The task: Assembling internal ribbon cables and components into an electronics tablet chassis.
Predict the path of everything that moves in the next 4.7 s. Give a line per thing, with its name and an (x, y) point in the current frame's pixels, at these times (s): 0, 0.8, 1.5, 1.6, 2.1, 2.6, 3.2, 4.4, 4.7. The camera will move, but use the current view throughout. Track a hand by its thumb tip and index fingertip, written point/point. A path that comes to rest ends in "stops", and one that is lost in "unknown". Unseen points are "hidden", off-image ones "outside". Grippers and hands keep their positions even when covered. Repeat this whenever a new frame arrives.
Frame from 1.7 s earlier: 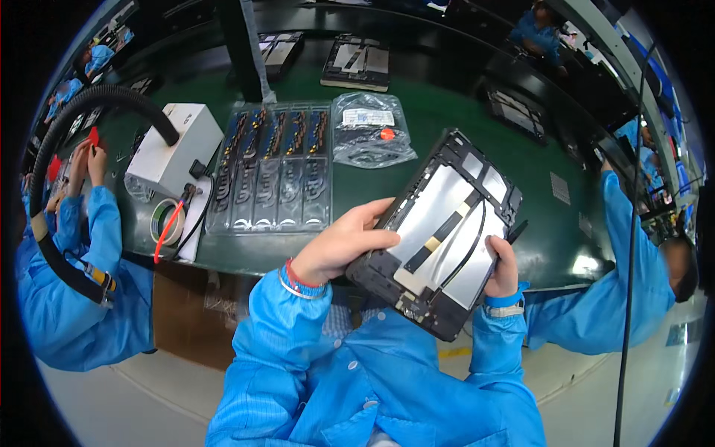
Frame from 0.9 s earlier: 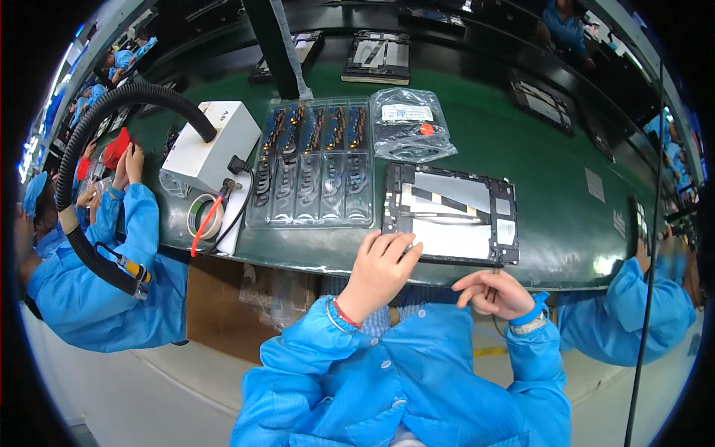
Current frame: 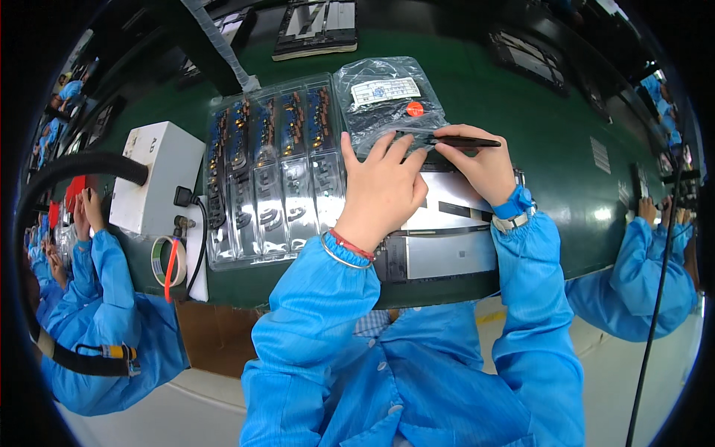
black tweezers: (465, 142) (461, 130) (461, 128) (461, 125) (459, 135) (462, 134) (281, 316) (525, 154) (502, 141)
right hand: (440, 146)/(437, 133) (439, 132)/(438, 122) (439, 129)/(439, 120) (440, 127)/(440, 118) (436, 143)/(433, 133) (440, 140)/(436, 131) (264, 333)/(252, 315) (498, 162)/(489, 151) (476, 147)/(472, 143)

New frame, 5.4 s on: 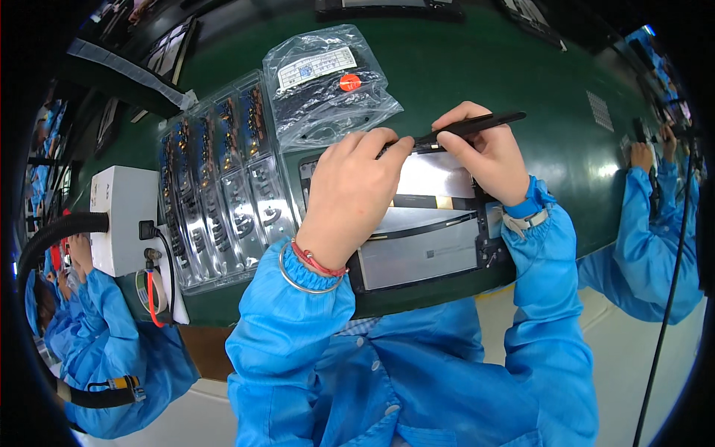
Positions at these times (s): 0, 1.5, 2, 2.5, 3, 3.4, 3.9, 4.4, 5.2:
black tweezers: (469, 126) (463, 132) (467, 131) (515, 244) (517, 242) (510, 247) (523, 257) (431, 321) (411, 361)
thin black ribbon cable: hidden hidden hidden hidden hidden hidden (174, 148) (359, 336) (371, 322)
right hand: (437, 139)/(433, 131) (436, 144)/(429, 136) (439, 141)/(435, 134) (502, 245)/(514, 205) (505, 242)/(517, 214) (513, 225)/(511, 226) (522, 235)/(519, 228) (377, 331)/(351, 310) (378, 339)/(374, 324)

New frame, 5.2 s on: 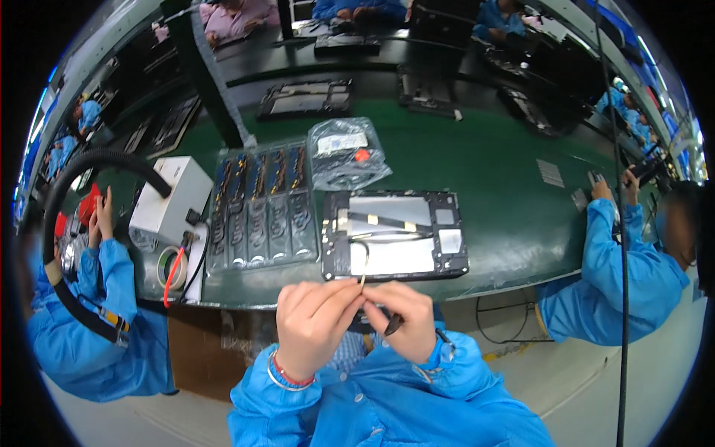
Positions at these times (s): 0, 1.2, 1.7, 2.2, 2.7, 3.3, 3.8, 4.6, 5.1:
black tweezers: (391, 325) (383, 335) (396, 335) (392, 340) (430, 327) (491, 292) (423, 196) (403, 228) (472, 206)
thin black ribbon cable: (363, 282) (336, 301) (355, 311) (347, 301) (390, 297) (452, 271) (399, 191) (393, 201) (421, 206)
left hand: (351, 299)/(353, 288) (240, 325)/(236, 316) (335, 314)/(336, 299) (336, 300)/(335, 293) (291, 229)/(292, 225) (325, 195)/(330, 184) (383, 198)/(386, 171) (384, 202)/(388, 162) (381, 205)/(399, 180)
right hand: (366, 304)/(365, 288) (358, 327)/(352, 314) (358, 322)/(355, 302) (352, 315)/(351, 303) (390, 301)/(392, 293) (456, 264)/(459, 260) (415, 183)/(416, 178) (404, 207)/(400, 198) (461, 205)/(455, 196)

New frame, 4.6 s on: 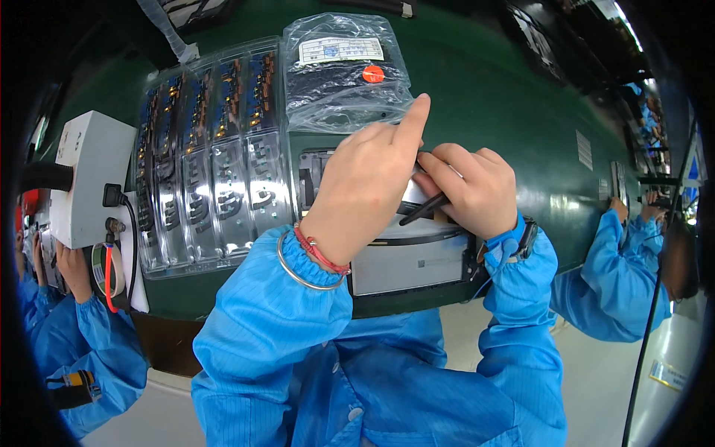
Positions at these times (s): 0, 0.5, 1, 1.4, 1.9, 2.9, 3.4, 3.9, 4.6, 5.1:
tablet chassis with silver plate: (393, 221) (393, 221) (393, 221) (393, 221) (393, 221) (393, 221) (411, 230) (583, 331) (487, 335) (415, 196)
black tweezers: (426, 208) (516, 188) (529, 180) (511, 173) (497, 169) (422, 192) (421, 197) hidden hidden (444, 154)
thin black ribbon cable: (418, 165) (457, 178) (461, 176) (455, 173) (463, 171) hidden hidden hidden hidden hidden
left hand: (402, 162)/(424, 104) (401, 172)/(437, 138) (390, 179)/(419, 161) (388, 179)/(416, 162) (409, 192)/(420, 183) (396, 315)/(413, 290) (406, 297)/(423, 289) (502, 379)/(567, 378) (438, 373)/(507, 382) (452, 256)/(451, 230)
right hand: (431, 174)/(429, 160) (502, 180)/(498, 167) (503, 178)/(503, 164) (494, 174)/(493, 162) (490, 172)/(488, 159) (438, 182)/(421, 154) (443, 198)/(423, 166) (532, 199)/(544, 135) (556, 248)/(587, 163) (461, 165)/(435, 131)

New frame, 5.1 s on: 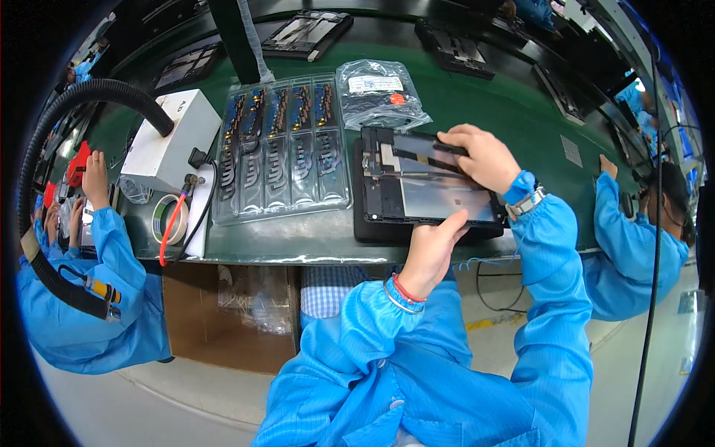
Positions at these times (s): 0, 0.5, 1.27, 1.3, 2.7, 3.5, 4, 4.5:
tablet chassis with silver plate: (431, 179) (426, 195) (485, 99) (487, 89) (489, 62) (495, 23) stops
black tweezers: (449, 150) (485, 175) hidden hidden hidden (444, 139) (429, 150) (427, 151)
black foam pad: (374, 223) (374, 223) (498, 112) (502, 103) hidden hidden hidden hidden
left hand: (461, 210)/(459, 196) (353, 258)/(339, 231) (420, 131)/(413, 108) (410, 98)/(413, 90) (479, 167)/(488, 166) (446, 143)/(429, 104) (445, 143)/(451, 140) (444, 146)/(451, 143)
right hand: (462, 156)/(442, 135) (483, 175)/(480, 146) (539, 158)/(532, 158) (537, 143)/(531, 143) (528, 78)/(526, 82) (424, 139)/(436, 148) (416, 162)/(413, 158) (417, 163)/(413, 159)

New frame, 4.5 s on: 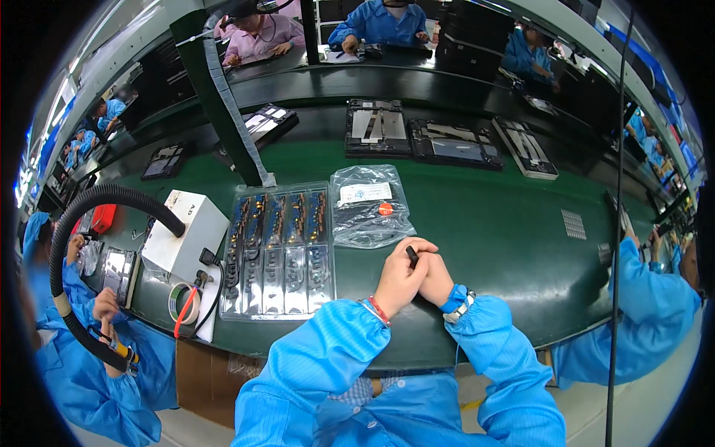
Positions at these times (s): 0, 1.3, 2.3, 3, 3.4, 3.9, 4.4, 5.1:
black tweezers: (412, 256) (490, 206) hidden hidden (521, 237) (502, 333) (557, 319) (386, 222)
tablet chassis on pale foam pad: (525, 146) (525, 146) (519, 158) (458, 295) (456, 280) (425, 304) (404, 311) (404, 311)
left hand: (424, 256)/(432, 250) (419, 259)/(401, 217) (431, 271)/(437, 243) (377, 351)/(381, 332) (432, 353)/(411, 314) (367, 352)/(353, 330) (369, 316)/(366, 288) (369, 255)/(359, 247)
right hand: (403, 269)/(400, 265) (480, 190)/(472, 186) (532, 175)/(538, 186) (429, 336)/(417, 327) (516, 237)/(516, 227) (490, 335)/(501, 308) (532, 304)/(502, 306) (373, 228)/(372, 219)

